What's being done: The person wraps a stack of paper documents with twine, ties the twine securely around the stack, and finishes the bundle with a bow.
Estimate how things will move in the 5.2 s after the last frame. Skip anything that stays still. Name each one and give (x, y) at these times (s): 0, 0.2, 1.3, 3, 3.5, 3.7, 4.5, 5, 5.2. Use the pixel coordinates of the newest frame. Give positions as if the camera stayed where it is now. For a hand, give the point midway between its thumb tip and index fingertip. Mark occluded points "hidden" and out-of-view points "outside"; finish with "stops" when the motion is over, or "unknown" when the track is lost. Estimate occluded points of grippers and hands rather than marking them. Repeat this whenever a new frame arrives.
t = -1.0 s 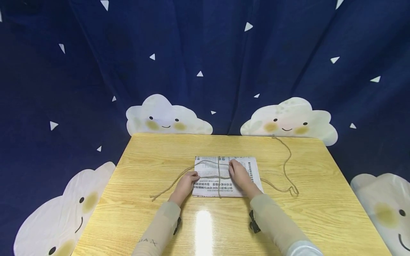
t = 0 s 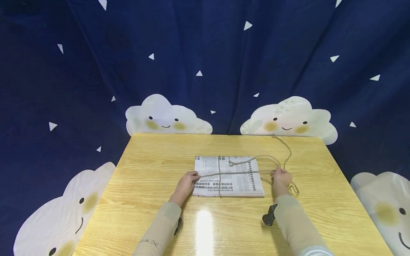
right hand: (279, 168) (284, 170) (283, 170) (293, 183) unknown

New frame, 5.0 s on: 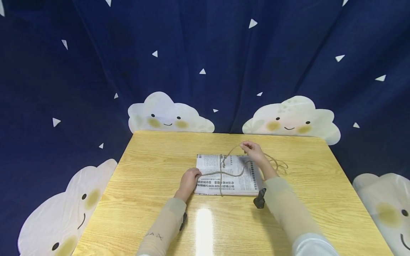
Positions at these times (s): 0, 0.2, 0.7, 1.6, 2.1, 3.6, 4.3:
right hand: (243, 144) (237, 148) (231, 156) (230, 164) (223, 166) (220, 174) (225, 175)

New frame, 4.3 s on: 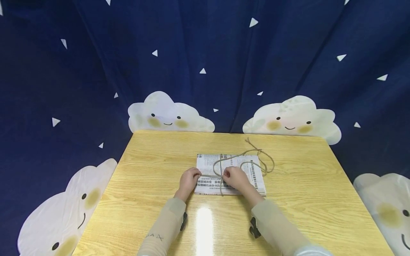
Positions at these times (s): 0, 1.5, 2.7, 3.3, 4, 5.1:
left hand: (203, 175) (203, 175) (204, 172) (224, 195) (221, 197) (222, 188)
right hand: (225, 175) (244, 204) (251, 195) (268, 173) (263, 163) (255, 164)

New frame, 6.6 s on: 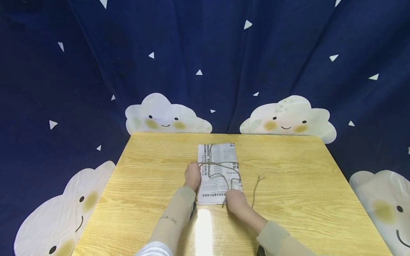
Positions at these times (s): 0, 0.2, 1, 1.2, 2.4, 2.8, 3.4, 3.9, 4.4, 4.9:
left hand: (200, 168) (200, 167) (181, 169) (184, 170) (206, 168) (199, 168) (202, 165) (209, 168) (209, 170) (206, 170)
right hand: (233, 199) (237, 193) (265, 170) (264, 171) (236, 171) (242, 168) (241, 165) (240, 168) (244, 169) (245, 170)

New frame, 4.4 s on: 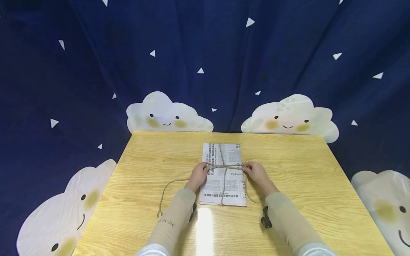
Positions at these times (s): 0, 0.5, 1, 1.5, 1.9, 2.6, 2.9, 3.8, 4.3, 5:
right hand: (245, 169) (247, 170) (246, 171) (249, 177) (255, 178) (261, 175) (254, 178) (266, 180) (277, 176) (281, 160)

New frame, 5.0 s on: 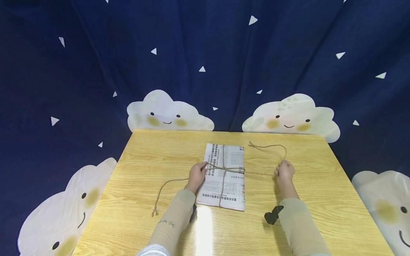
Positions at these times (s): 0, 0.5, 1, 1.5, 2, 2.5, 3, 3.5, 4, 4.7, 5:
left hand: (208, 165) (209, 165) (208, 165) (208, 165) (208, 165) (207, 166) (186, 169) (184, 161) (196, 150) (207, 151) (211, 155)
right hand: (282, 160) (268, 146) (239, 157) (244, 160) (245, 159) (242, 166) stops

